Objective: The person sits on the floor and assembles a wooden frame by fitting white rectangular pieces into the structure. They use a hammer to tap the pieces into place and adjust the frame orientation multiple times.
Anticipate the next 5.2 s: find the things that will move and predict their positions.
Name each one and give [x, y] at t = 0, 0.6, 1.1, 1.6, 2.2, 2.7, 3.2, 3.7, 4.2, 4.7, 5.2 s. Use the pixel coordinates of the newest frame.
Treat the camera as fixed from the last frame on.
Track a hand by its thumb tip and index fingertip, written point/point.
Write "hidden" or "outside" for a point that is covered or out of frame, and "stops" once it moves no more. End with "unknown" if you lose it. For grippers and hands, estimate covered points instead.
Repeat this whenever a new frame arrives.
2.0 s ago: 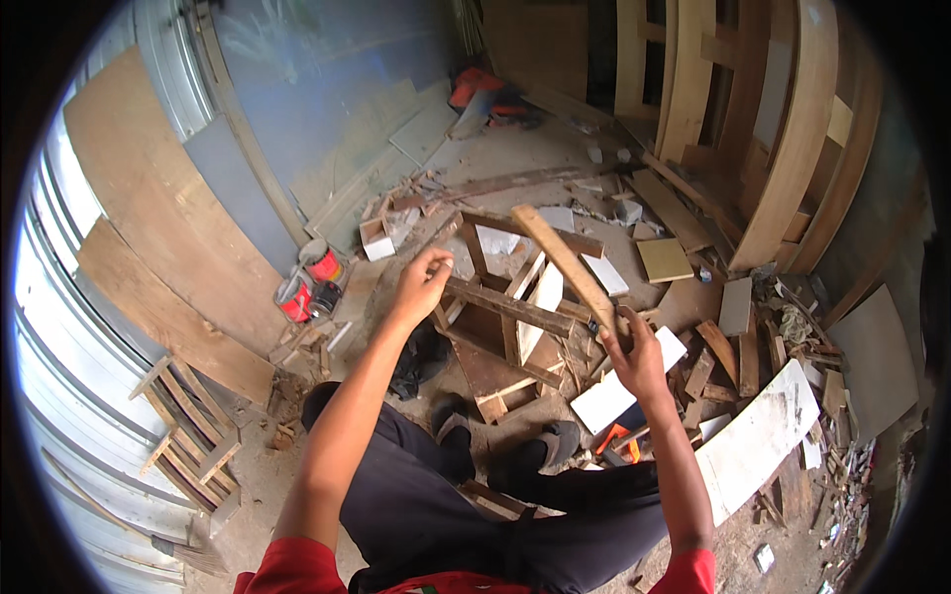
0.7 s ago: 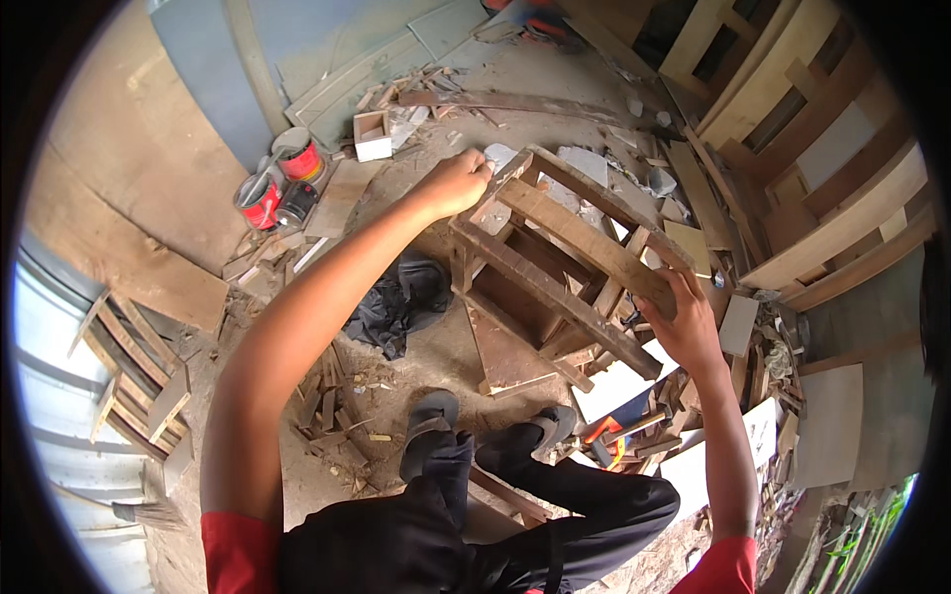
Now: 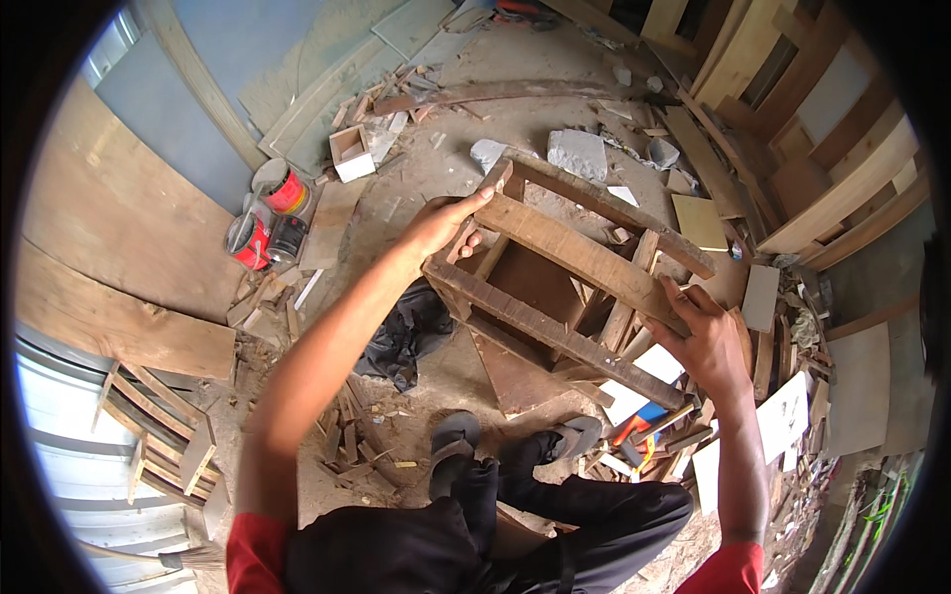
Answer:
wooden stool-like frame: [553, 279] [553, 288] [549, 287] [544, 289] [555, 287] [553, 288] [551, 288] [549, 286] [550, 284] [552, 291] [674, 307]
light brown wooden plank: [582, 255] [572, 253] [556, 250] [559, 249] [576, 253] [566, 238] [562, 236] [567, 238] [556, 230] [564, 222] [855, 335]
left hand: [491, 189]/[490, 221] [503, 182]/[484, 221] [495, 190]/[489, 216] [491, 193]/[485, 218] [487, 196]/[483, 216] [477, 177]/[482, 206] [478, 174]/[489, 209] [476, 176]/[481, 202] [466, 170]/[480, 204] [472, 168]/[482, 211] [715, 182]/[649, 183]
right hand: [655, 331]/[666, 279] [629, 306]/[637, 260] [613, 304]/[620, 261] [611, 301]/[618, 259] [638, 300]/[645, 254] [629, 293]/[637, 255] [624, 291]/[621, 251] [623, 284]/[647, 240] [620, 292]/[638, 252] [622, 293]/[640, 254] [787, 383]/[788, 363]

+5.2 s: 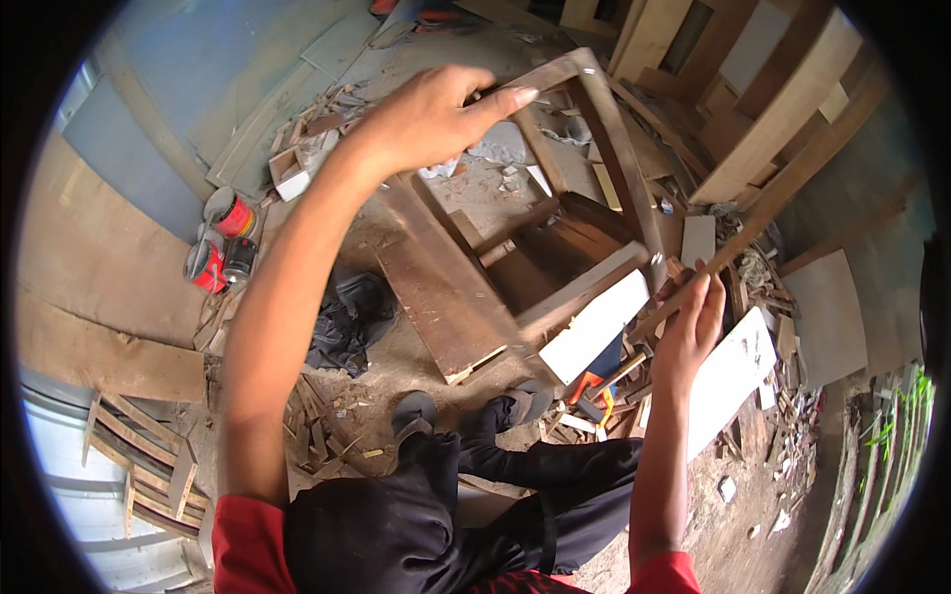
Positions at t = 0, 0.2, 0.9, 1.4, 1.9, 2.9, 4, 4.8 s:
wooden stool-like frame: [528, 215] [509, 208] [518, 259] [450, 228] [470, 215] [480, 227] [467, 235] [468, 238]
light brown wooden plank: [758, 215] [753, 328] [655, 157] [550, 106] [559, 124] [530, 165] [517, 196] [516, 194]
left hand: [525, 102]/[483, 124] [556, 167]/[526, 137] [540, 346]/[507, 306] [495, 232]/[455, 210] [541, 243]/[485, 239] [521, 227]/[490, 218] [517, 266]/[482, 231] [516, 264]/[478, 239]
right hand: [692, 276]/[694, 262] [725, 327]/[736, 306] [614, 190]/[621, 174] [536, 91]/[550, 78] [533, 151]/[532, 134] [509, 175]/[561, 114] [494, 206]/[548, 156] [489, 203]/[545, 159]

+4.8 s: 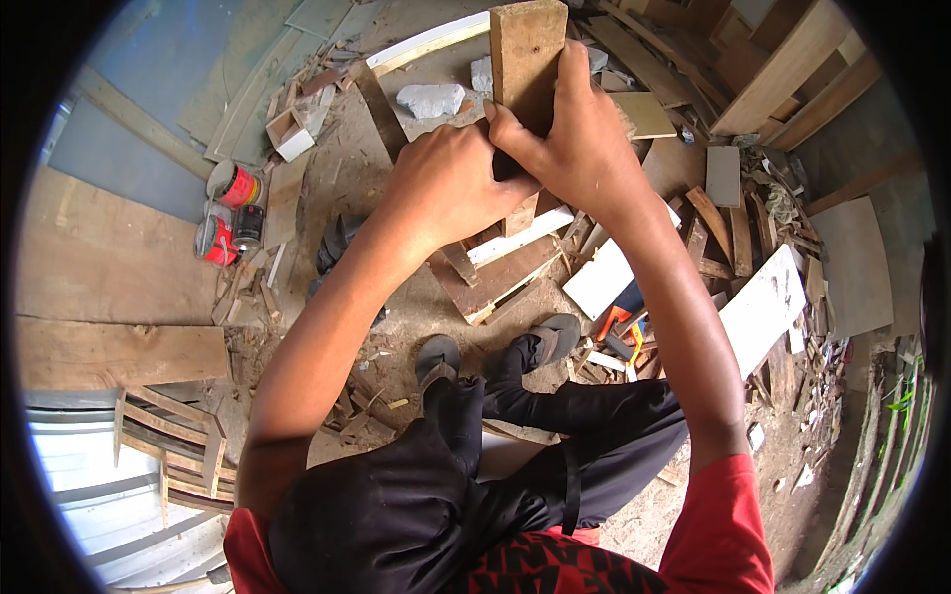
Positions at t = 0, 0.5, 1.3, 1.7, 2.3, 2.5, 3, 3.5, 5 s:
wooden stool-like frame: [475, 160] [473, 157] [456, 161] [493, 152] [475, 161] [479, 164] [460, 167] [464, 167] [478, 175]
light brown wooden plank: [525, 107] [519, 107] [430, 124] [520, 108] [462, 100] [490, 105] [489, 114] [490, 116] [556, 125]
left hand: [532, 184]/[487, 162] [536, 180]/[488, 162] [456, 145]/[431, 163] [528, 139]/[495, 143] [490, 106]/[472, 129] [512, 125]/[489, 140] [515, 112]/[489, 154] [509, 112]/[500, 147] [558, 148]/[539, 157]
right hand: [494, 117]/[554, 68] [541, 124]/[591, 82] [532, 229]/[513, 228] [540, 229]/[521, 231] [508, 241]/[507, 240] [506, 246]/[505, 246] [497, 248]/[502, 244] [502, 246]/[505, 244] [537, 239]/[529, 245]

